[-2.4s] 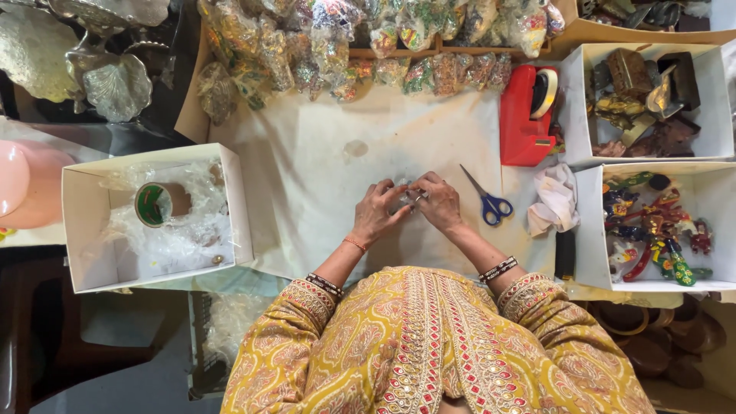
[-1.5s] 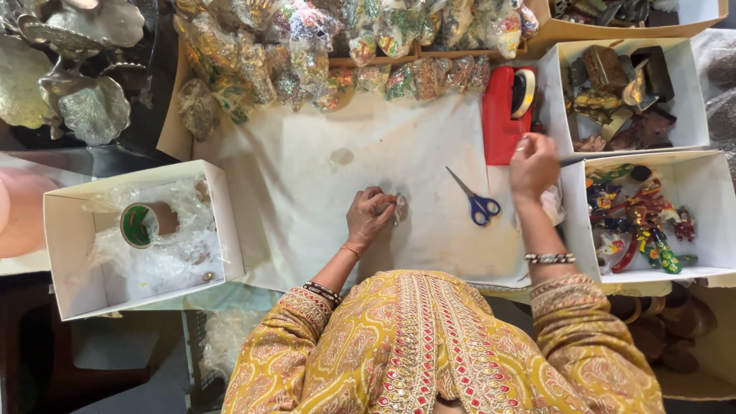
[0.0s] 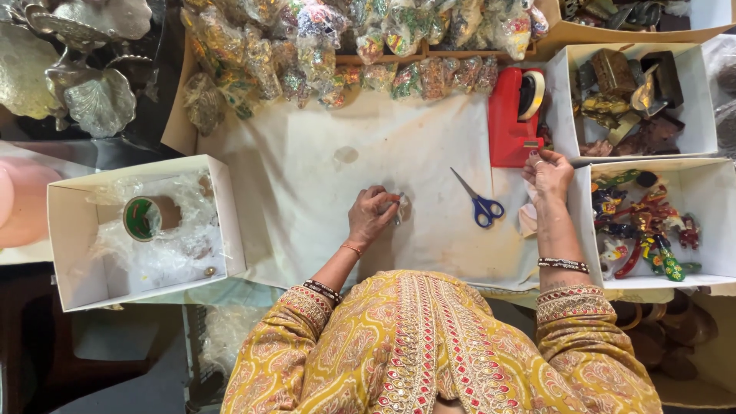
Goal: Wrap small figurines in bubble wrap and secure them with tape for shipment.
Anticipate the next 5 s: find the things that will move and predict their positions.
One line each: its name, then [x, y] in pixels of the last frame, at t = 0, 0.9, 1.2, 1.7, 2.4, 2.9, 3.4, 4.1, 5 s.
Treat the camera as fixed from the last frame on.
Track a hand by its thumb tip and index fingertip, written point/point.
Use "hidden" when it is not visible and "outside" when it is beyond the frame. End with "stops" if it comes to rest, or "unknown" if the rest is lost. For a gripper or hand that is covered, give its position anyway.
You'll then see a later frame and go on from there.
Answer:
small bubble-wrapped colorful figurine: [399, 206] [398, 204] [398, 204] [397, 206] [398, 207] [401, 208] [401, 208] [396, 205] [375, 200]
strip of clear tape: [531, 152] [529, 159] [502, 177] [400, 203] hidden hidden hidden hidden hidden
left hand: [396, 206]/[396, 201] [394, 206]/[392, 201] [395, 206]/[392, 201] [395, 207]/[393, 200] [395, 209]/[398, 195] [393, 211]/[398, 197] [393, 209]/[398, 196] [387, 203]/[392, 190] [364, 189]/[372, 188]
right hand: [531, 153]/[540, 151] [526, 158]/[528, 156] [507, 172]/[508, 167] [402, 196]/[402, 198] [403, 199]/[401, 204] [400, 204]/[402, 215] [405, 211]/[402, 219] [408, 210]/[407, 214] [410, 212]/[408, 215]

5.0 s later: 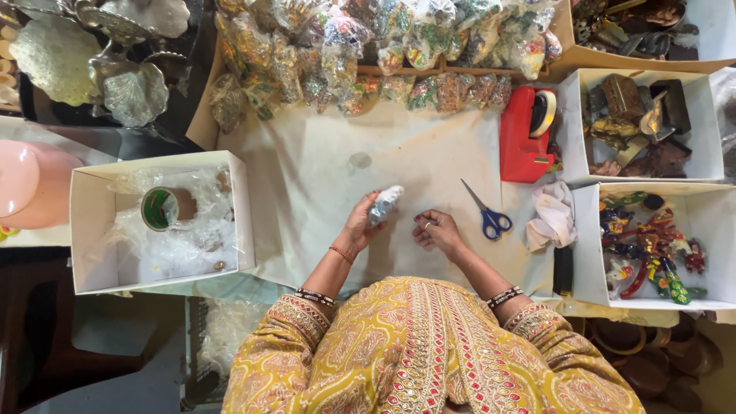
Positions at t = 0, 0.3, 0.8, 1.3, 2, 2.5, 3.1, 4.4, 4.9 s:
small bubble-wrapped colorful figurine: [385, 205] [405, 230] [408, 219] [408, 228] [311, 131] [252, 65] [246, 64] [264, 71] [267, 67]
left hand: [375, 193]/[383, 193] [397, 215]/[403, 217] [389, 201]/[405, 224] [409, 234]/[399, 225] [312, 139]/[307, 136] [249, 71]/[252, 80] [251, 79]/[243, 82] [280, 91]/[252, 71] [290, 77]/[264, 51]
right hand: [419, 219]/[416, 221] [415, 231]/[416, 205] [427, 213]/[417, 217] stops

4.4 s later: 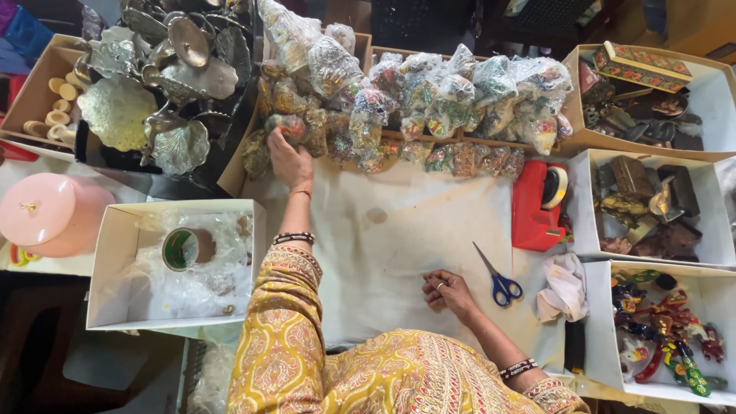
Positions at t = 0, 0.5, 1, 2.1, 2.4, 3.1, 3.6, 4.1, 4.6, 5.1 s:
left hand: [300, 146]/[276, 127] [310, 134]/[290, 110] [303, 134]/[296, 119] [368, 227]/[361, 205] [377, 244]/[370, 221] [376, 241]/[370, 220] [376, 239]/[370, 219] [373, 241]/[368, 221] [371, 260]/[362, 239] [376, 278]/[365, 258]
right hand: [430, 275]/[424, 279] [430, 274]/[424, 278] [430, 273]/[425, 277] [428, 272]/[423, 275] [430, 272]/[426, 274] [536, 278]/[551, 255] [534, 285]/[542, 265] [534, 284]/[541, 269] [524, 285]/[537, 263] [584, 228]/[586, 223]

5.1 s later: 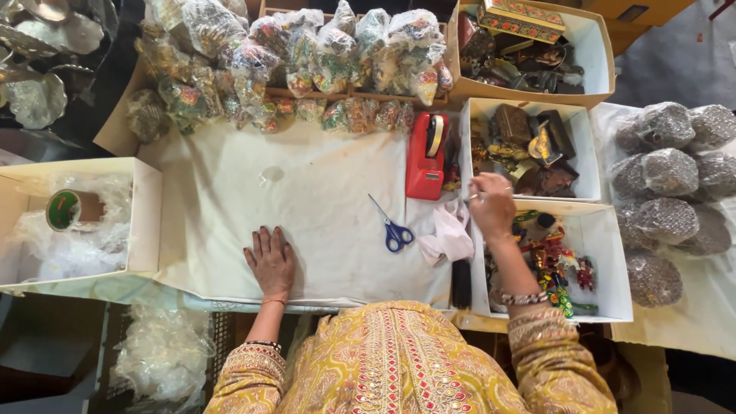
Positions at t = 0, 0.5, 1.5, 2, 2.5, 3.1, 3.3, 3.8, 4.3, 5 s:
copper-brown seated figurine: [498, 187] [500, 185] [442, 180] [346, 212] stops
small brass chest: [512, 125] [512, 125] [512, 125] [512, 125] [512, 125] [512, 125] [515, 126] [523, 123] [559, 161] [573, 177]
right hand: [472, 185]/[474, 180] [493, 189]/[499, 179] [466, 183]/[467, 174] [373, 213]/[368, 205] [524, 163]/[526, 160] [507, 159]/[508, 156] [507, 151]/[513, 141] [519, 140]/[532, 128] [587, 163]/[593, 163] [492, 162]/[487, 142]

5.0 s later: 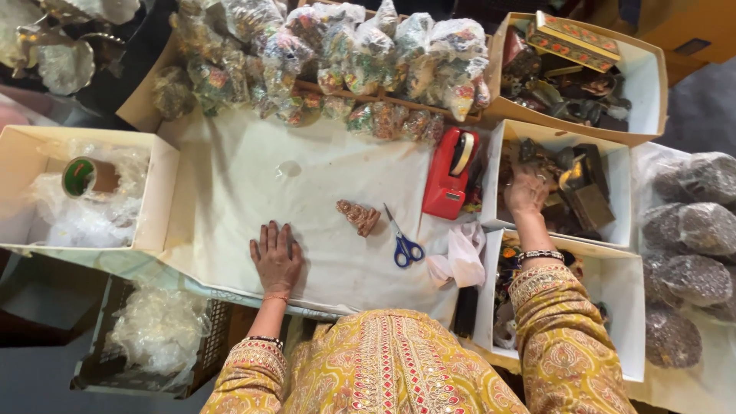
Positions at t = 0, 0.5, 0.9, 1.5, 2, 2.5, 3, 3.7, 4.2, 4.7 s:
small golden figurine: [536, 161] [541, 170] [503, 167] [403, 180] stops
small brass chest: [591, 208] [591, 208] [591, 208] [591, 208] [591, 208] [591, 208] [591, 208] [591, 208] [591, 208] [590, 188]
gold and white ornament: [572, 174] [572, 174] [572, 174] [572, 174] [572, 174] [572, 174] [583, 168] [610, 166] [565, 159] [533, 142]
right hand: [512, 180]/[510, 159] [540, 166]/[548, 162] [529, 153]/[532, 152] [398, 172]/[410, 166] [548, 168]/[548, 171] [540, 175]/[541, 170] [553, 173]/[555, 167] [610, 176]/[611, 179] [588, 159]/[579, 159] [576, 204]/[604, 186]

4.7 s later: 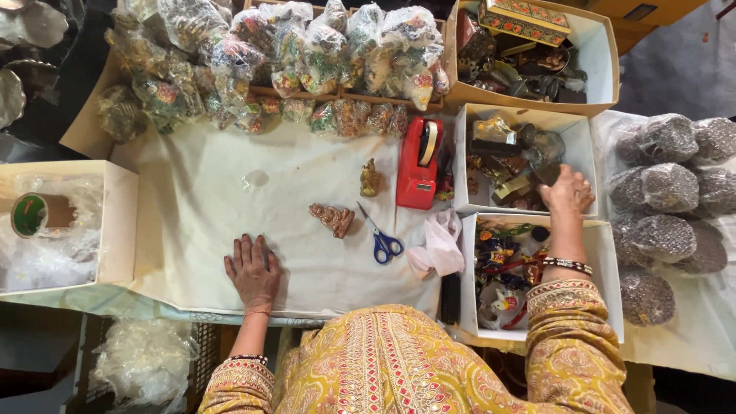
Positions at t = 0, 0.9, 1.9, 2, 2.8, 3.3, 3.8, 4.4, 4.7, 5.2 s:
small brass chest: [550, 169] [489, 126] stops
ornate copper plaque: hidden [548, 179] [552, 180] [552, 180] [554, 176] [533, 164] [499, 188] stops
right hand: [540, 186]/[563, 165] [540, 184]/[552, 173] [586, 161]/[584, 155] [574, 159]/[576, 154] [565, 192]/[570, 190] [565, 165]/[566, 166] [546, 183]/[552, 173] [547, 187]/[560, 187] [546, 190]/[558, 185] [566, 187]/[578, 178]

